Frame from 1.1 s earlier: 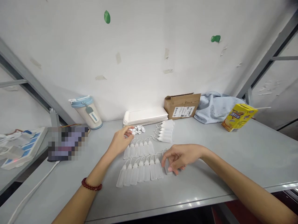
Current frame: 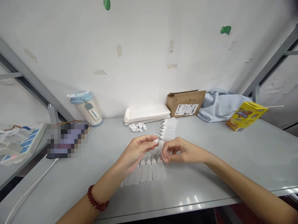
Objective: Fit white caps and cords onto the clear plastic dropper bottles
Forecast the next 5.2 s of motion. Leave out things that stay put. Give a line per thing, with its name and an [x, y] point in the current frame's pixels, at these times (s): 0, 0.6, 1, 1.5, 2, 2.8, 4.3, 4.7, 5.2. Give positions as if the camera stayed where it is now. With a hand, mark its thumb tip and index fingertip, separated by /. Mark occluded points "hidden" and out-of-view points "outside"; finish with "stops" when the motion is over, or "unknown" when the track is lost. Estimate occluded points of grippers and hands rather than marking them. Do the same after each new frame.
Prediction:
clear plastic dropper bottle: [162, 149] [161, 150] [161, 151] [161, 151] [160, 151] [161, 147] [161, 141] stops
left hand: [156, 142]/[158, 138] [159, 142]/[157, 139] [159, 142]/[158, 140] [157, 140]/[158, 138] [157, 140]/[156, 138] [155, 140]/[155, 134] [160, 144]/[158, 144] [158, 142]/[156, 145] [156, 137]/[158, 152]
right hand: [166, 162]/[167, 161] [164, 160]/[167, 161] [166, 163]/[171, 159] [165, 163]/[171, 158] [164, 161]/[169, 149] [164, 152]/[167, 141] [163, 137]/[165, 138] [165, 137]/[163, 141] [163, 138]/[161, 138]

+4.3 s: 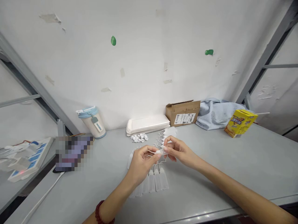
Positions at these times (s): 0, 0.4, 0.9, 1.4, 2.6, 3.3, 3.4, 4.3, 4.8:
clear plastic dropper bottle: [163, 151] [162, 151] [161, 150] [158, 154] [160, 151] [162, 149] [162, 149] [179, 124] [173, 129]
small white bottle cap: [158, 152] [157, 153] [156, 152] [153, 155] [156, 152] [156, 150] [156, 150] [174, 123] [169, 127]
left hand: [162, 153]/[160, 154] [160, 152]/[159, 155] [158, 147]/[160, 161] [158, 157]/[158, 157] [157, 147]/[158, 160] [156, 148]/[157, 160] [156, 147]/[157, 160] [149, 144]/[145, 139] [151, 145]/[147, 141]
right hand: [165, 146]/[167, 147] [166, 147]/[164, 151] [164, 147]/[162, 148] [161, 147]/[161, 156] [163, 149]/[161, 153] [164, 148]/[160, 148] [164, 148]/[161, 149] [181, 125]/[180, 123] [177, 127]/[175, 126]

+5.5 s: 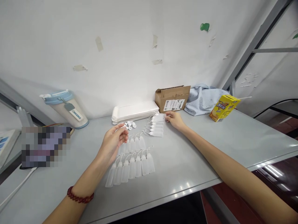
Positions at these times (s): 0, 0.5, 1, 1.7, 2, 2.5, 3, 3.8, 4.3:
clear plastic dropper bottle: [161, 116] [157, 116] [155, 116] stops
small white bottle cap: [156, 115] [153, 115] [150, 116] stops
left hand: [127, 127]/[126, 125] [126, 127]/[125, 125] [126, 127]/[125, 125] [126, 126]/[125, 125] [126, 127]/[124, 126] [124, 126]/[123, 125] [126, 127]/[125, 125] [128, 129]/[133, 127] [131, 131]/[132, 129]
right hand: [166, 117]/[163, 115] [164, 117]/[159, 114] [160, 116]/[156, 117] [157, 122]/[151, 117] [160, 120]/[154, 117] [154, 131]/[151, 119] [155, 139]/[151, 120] [157, 141]/[152, 120] [150, 139]/[142, 139]

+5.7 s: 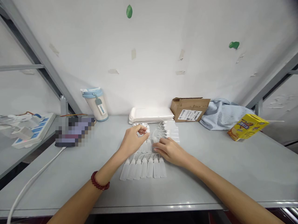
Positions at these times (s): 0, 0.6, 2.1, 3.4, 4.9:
clear plastic dropper bottle: [156, 141] [158, 140] [163, 141] [164, 145] [161, 139]
small white bottle cap: [148, 131] [151, 134] [157, 137] [158, 142] [156, 139]
left hand: [148, 133]/[148, 132] [152, 136]/[152, 133] [158, 138]/[160, 139] [161, 145]/[161, 144] [160, 138]/[157, 147]
right hand: [156, 149]/[154, 149] [162, 147]/[158, 150] [165, 140]/[167, 142] [164, 139]/[166, 144] [165, 137]/[162, 143]

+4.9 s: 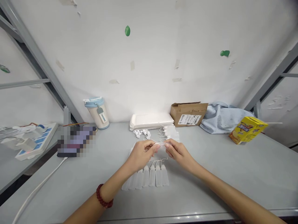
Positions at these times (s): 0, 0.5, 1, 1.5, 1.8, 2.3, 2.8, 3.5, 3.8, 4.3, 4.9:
clear plastic dropper bottle: [162, 146] [163, 146] [164, 146] [163, 146] [164, 147] [175, 133] [170, 129] stops
small white bottle cap: [157, 146] [158, 147] [159, 148] [159, 147] [159, 148] [170, 132] [165, 128] stops
left hand: [161, 145]/[158, 153] [161, 145]/[158, 157] [163, 149]/[159, 158] [162, 145]/[158, 158] [162, 147]/[158, 157] [159, 147]/[159, 151] [159, 146]/[159, 150] [158, 148]/[160, 150] [158, 146]/[159, 149] [155, 143]/[156, 145] [149, 139]/[151, 139]
right hand: [166, 143]/[163, 149] [166, 144]/[163, 149] [168, 139]/[167, 148] [167, 142]/[166, 149] [167, 139]/[173, 150] [176, 133]/[174, 134] [172, 135]/[168, 128] [170, 137]/[169, 129] [170, 137]/[170, 129] [172, 134]/[172, 127] [172, 136]/[170, 130]

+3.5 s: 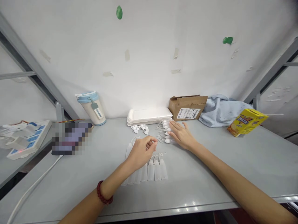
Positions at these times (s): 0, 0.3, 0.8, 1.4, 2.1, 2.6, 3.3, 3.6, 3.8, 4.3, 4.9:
left hand: [157, 143]/[159, 145] [156, 142]/[158, 144] [153, 138]/[154, 140] [147, 134]/[149, 135] [164, 124]/[164, 127] [165, 126]/[164, 127] unknown
right hand: [168, 132]/[167, 124] [169, 131]/[169, 123] [171, 129]/[170, 122] [170, 131]/[168, 125] [170, 130]/[168, 124] [183, 118]/[174, 119] [180, 117]/[172, 120] [179, 118]/[171, 121] stops

